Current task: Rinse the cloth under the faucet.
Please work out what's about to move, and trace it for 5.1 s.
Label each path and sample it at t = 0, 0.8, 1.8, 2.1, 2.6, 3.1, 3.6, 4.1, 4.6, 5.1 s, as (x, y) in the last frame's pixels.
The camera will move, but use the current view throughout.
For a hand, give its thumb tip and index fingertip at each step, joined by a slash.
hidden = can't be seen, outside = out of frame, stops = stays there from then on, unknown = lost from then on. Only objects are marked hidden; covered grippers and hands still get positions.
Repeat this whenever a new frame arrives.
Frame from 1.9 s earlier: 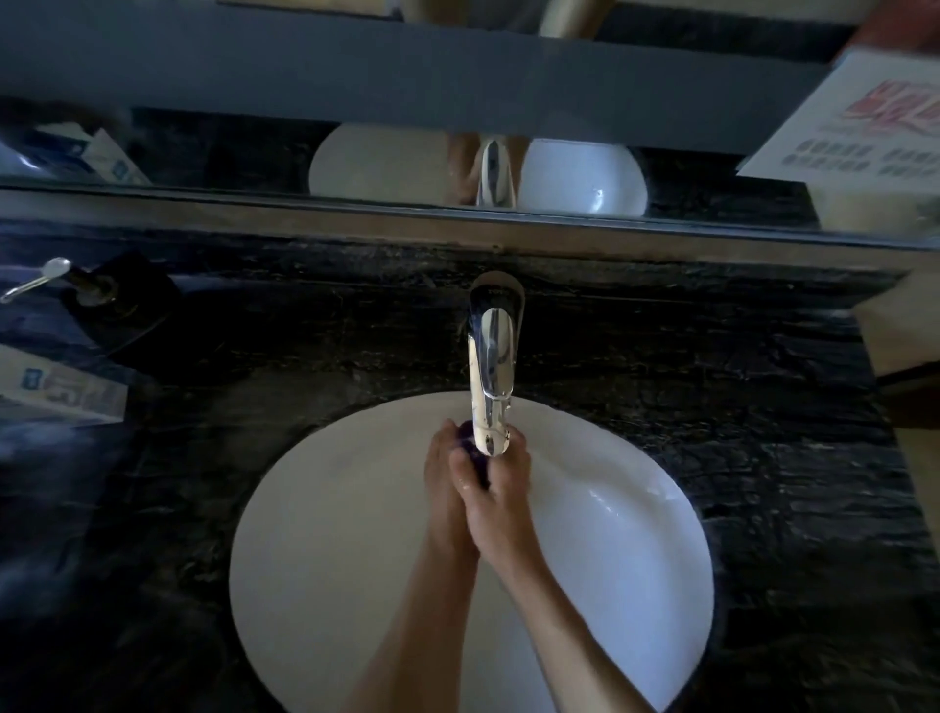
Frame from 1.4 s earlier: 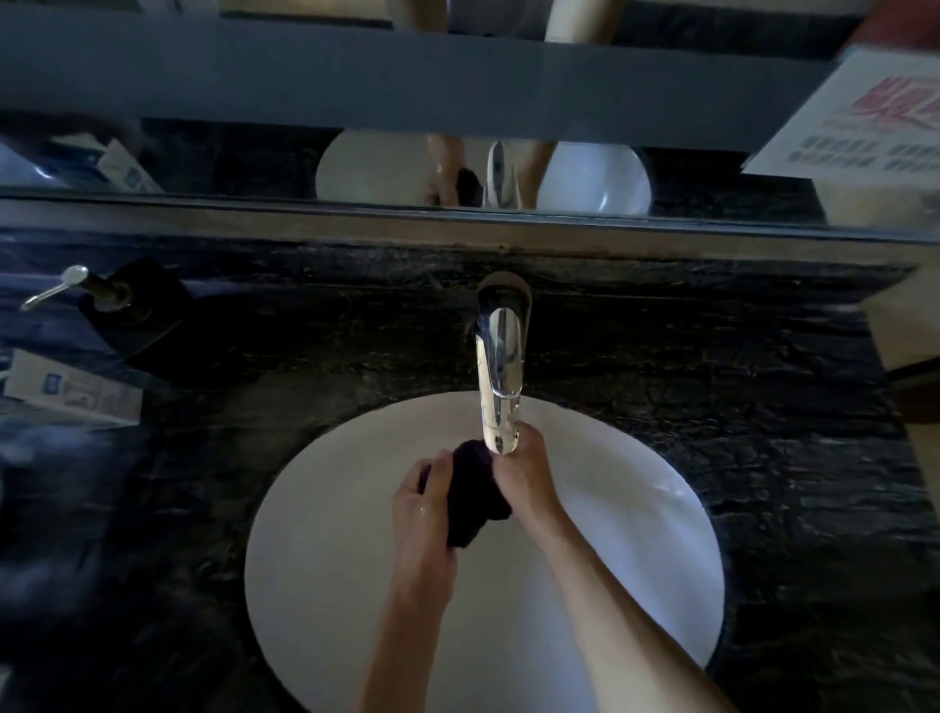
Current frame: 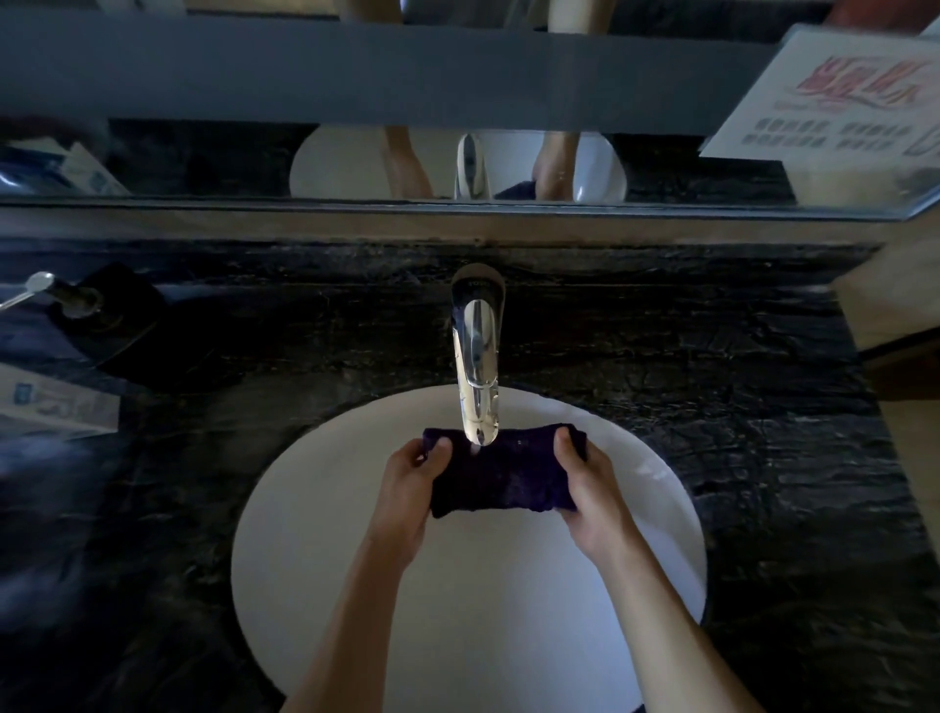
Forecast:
purple cloth: (502, 472) (416, 471) (470, 445) (471, 451) (472, 459) (472, 468) (519, 467) (487, 456) (420, 463) (458, 459)
left hand: (446, 442)/(458, 443) (359, 447)/(378, 460) unknown
right hand: (557, 427)/(537, 432) (458, 438)/(449, 428) (438, 432)/(460, 425) unknown

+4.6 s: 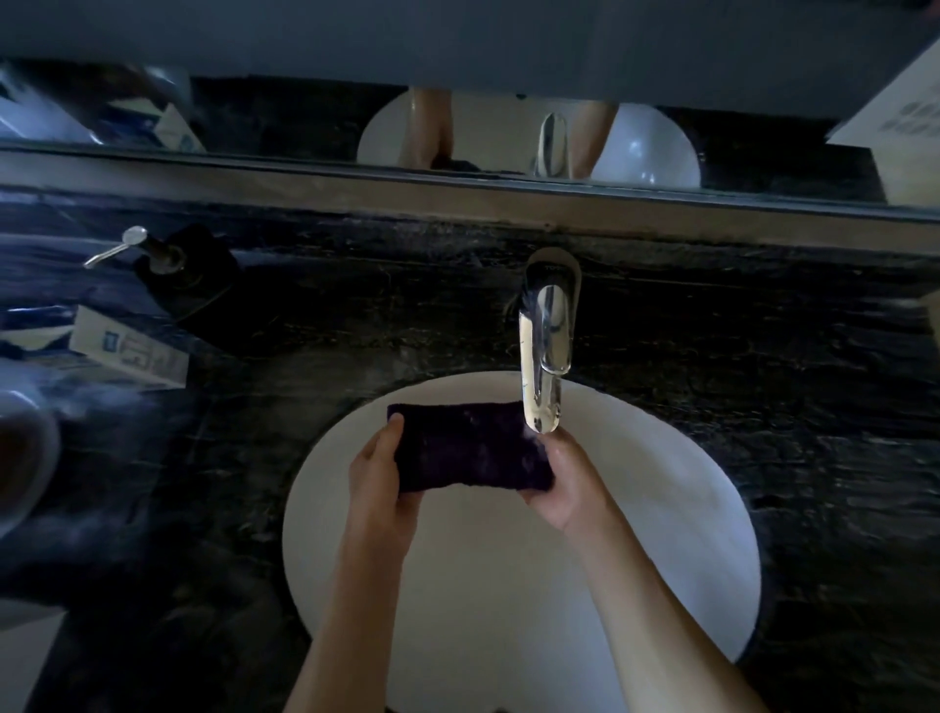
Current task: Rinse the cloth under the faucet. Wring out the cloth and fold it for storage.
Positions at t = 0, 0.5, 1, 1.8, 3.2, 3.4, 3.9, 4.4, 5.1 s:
purple cloth: (468, 447) (508, 446) (530, 450) (519, 447) (548, 522) (565, 527) (577, 540) (569, 524) (557, 520)
left hand: (403, 417)/(421, 415) (457, 434)/(532, 426) (513, 419)/(522, 410) (500, 418)/(537, 417) (542, 564)/(555, 464) (578, 563)/(556, 471) (570, 488)/(618, 528) (608, 575)/(603, 546) (605, 564)/(550, 472)
right hand: (509, 421)/(493, 415) (540, 424)/(512, 415) (574, 452)/(560, 431) (547, 348)/(549, 384) (570, 467)/(551, 470) (569, 486)/(557, 480) (587, 467)/(564, 494) (558, 455)/(554, 480) (536, 480)/(542, 498)

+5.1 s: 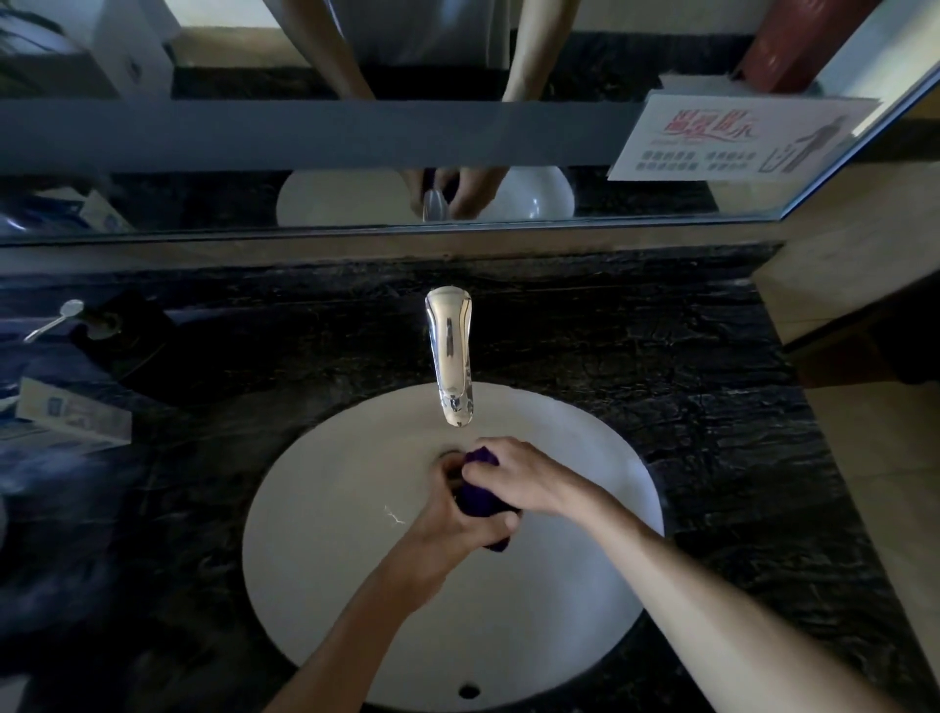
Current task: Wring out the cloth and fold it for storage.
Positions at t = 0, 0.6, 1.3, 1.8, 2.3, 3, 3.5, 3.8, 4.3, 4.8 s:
purple cloth: (483, 497) (507, 509) (489, 518) (487, 514) (448, 507) (472, 544) (534, 576) (655, 631) (789, 624) (835, 649)
left hand: (521, 522)/(476, 459) (508, 496)/(546, 504) (499, 539)/(497, 543) (502, 490)/(506, 520) (450, 510)/(442, 500) (486, 582)/(469, 557) (521, 585)/(509, 562) (619, 637)/(620, 613) (750, 654)/(759, 605) outside/(781, 607)
right hand: (463, 467)/(470, 481) (475, 459)/(484, 480) (476, 470)/(496, 488) (479, 455)/(483, 474) (531, 505)/(520, 490) (490, 582)/(496, 537) (547, 630)/(553, 582) (699, 686)/(675, 654) (833, 637)/(815, 645) (882, 666)/(886, 619)

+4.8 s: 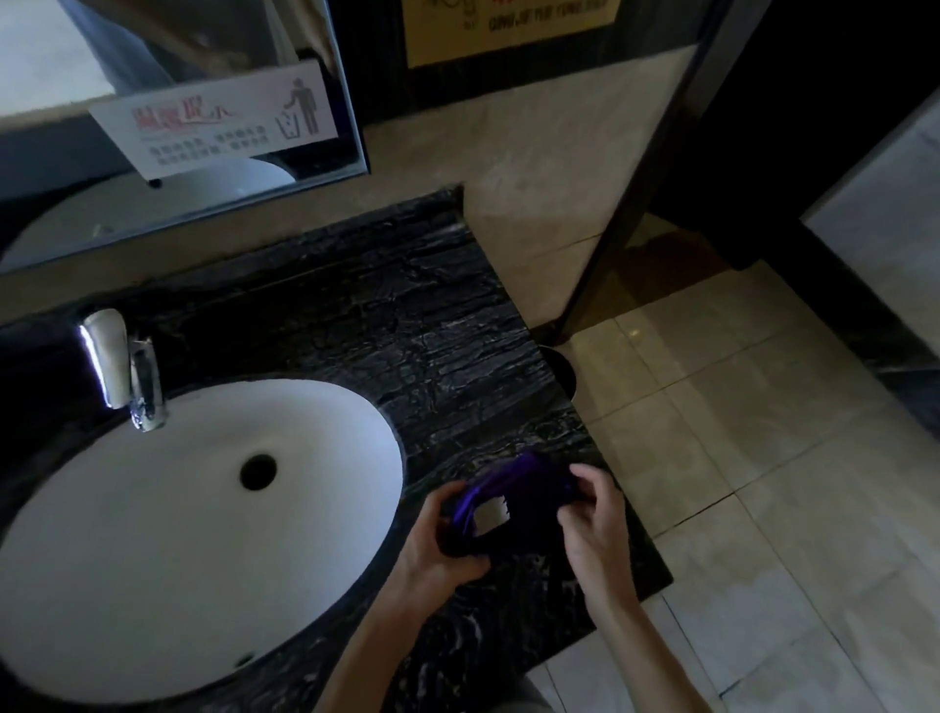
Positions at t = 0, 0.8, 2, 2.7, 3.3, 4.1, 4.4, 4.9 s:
purple cloth: (514, 509) (473, 511) (472, 445) (476, 457) (487, 482) (489, 492) stops
left hand: (491, 570)/(471, 490) (424, 482)/(431, 482) (438, 517)/(413, 515) (438, 505)/(418, 512) (470, 591)/(466, 549) (414, 449)/(416, 447) (417, 460)/(416, 454) (411, 446)/(412, 449)
right hand: (560, 509)/(559, 470) (502, 499)/(514, 459) (536, 467)/(553, 457) (553, 476)/(561, 479) (569, 497)/(577, 492) (522, 415)/(496, 399) (509, 417)/(508, 407) (509, 407)/(505, 393)

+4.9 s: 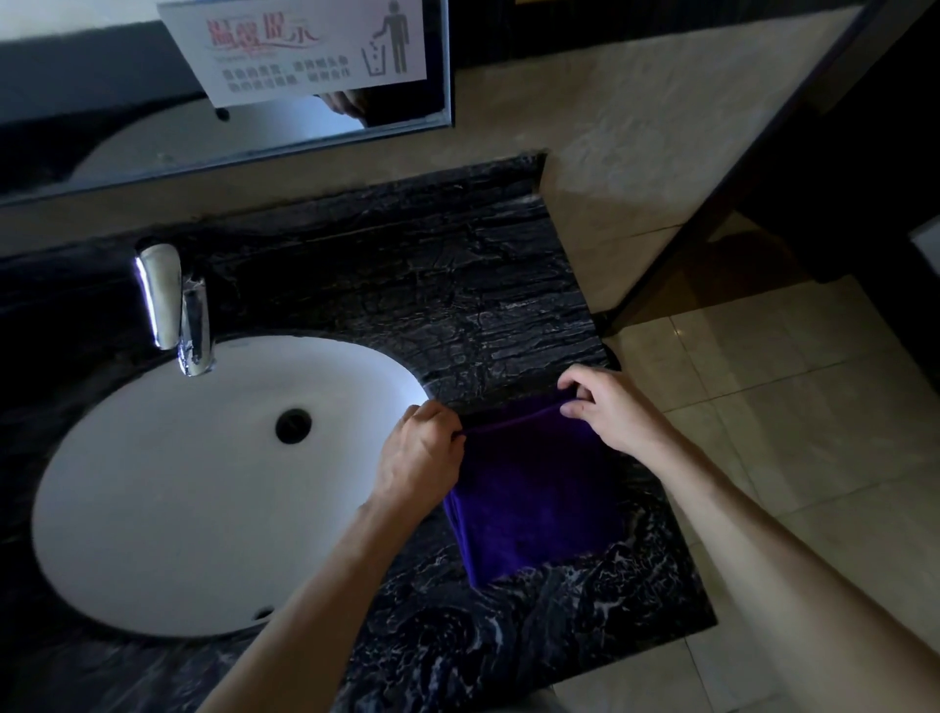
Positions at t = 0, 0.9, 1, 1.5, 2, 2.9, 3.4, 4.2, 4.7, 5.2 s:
purple cloth: (535, 490) (507, 462) (509, 463) (514, 470) (558, 518) (512, 388) (484, 305) stops
left hand: (454, 432)/(454, 435) (508, 596)/(501, 552) (496, 610)/(497, 550) (465, 562)/(471, 556) (456, 464)/(472, 450) (435, 340)/(429, 334) (403, 264)/(391, 256) (427, 355)/(420, 345) (436, 333)/(419, 324) (438, 333)/(436, 331)
right hand: (563, 406)/(560, 390) (592, 483)/(619, 499) (592, 503)/(614, 521) (617, 504)/(603, 500) (624, 429)/(619, 427) (553, 314)/(551, 313) (520, 237)/(520, 230) (559, 330)/(562, 330) stops

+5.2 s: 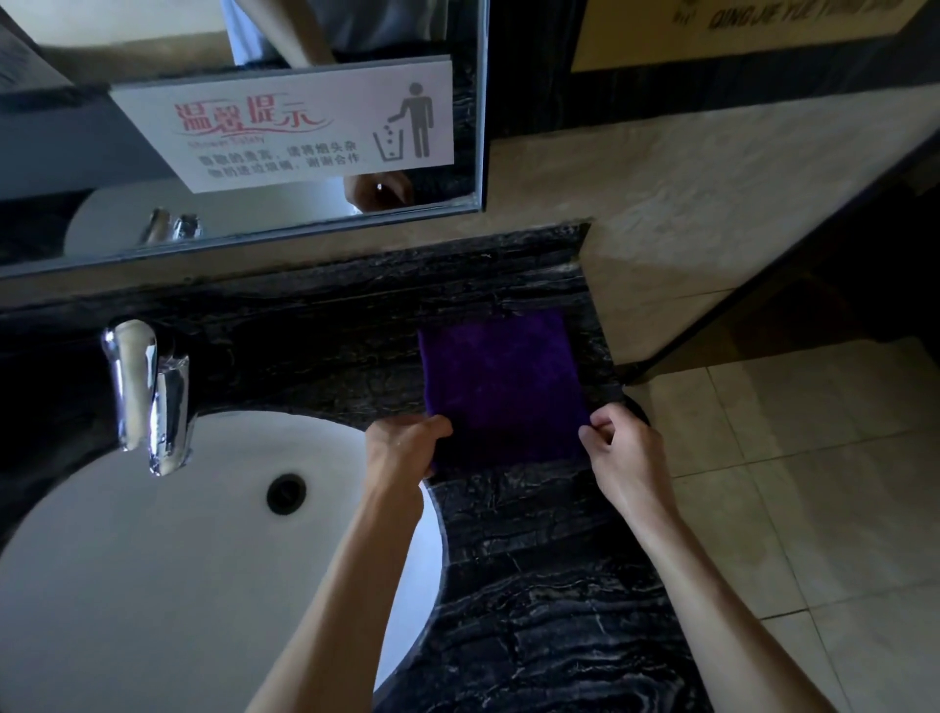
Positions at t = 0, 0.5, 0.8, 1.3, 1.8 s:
left hand: (449, 430)/(446, 432) (423, 433)/(428, 434) (422, 442)/(428, 441) (491, 392)/(475, 346) (487, 375)/(472, 333)
right hand: (583, 426)/(586, 426) (581, 427)/(586, 428) (583, 430)/(594, 430) (507, 380)/(508, 337) (503, 363)/(503, 321)

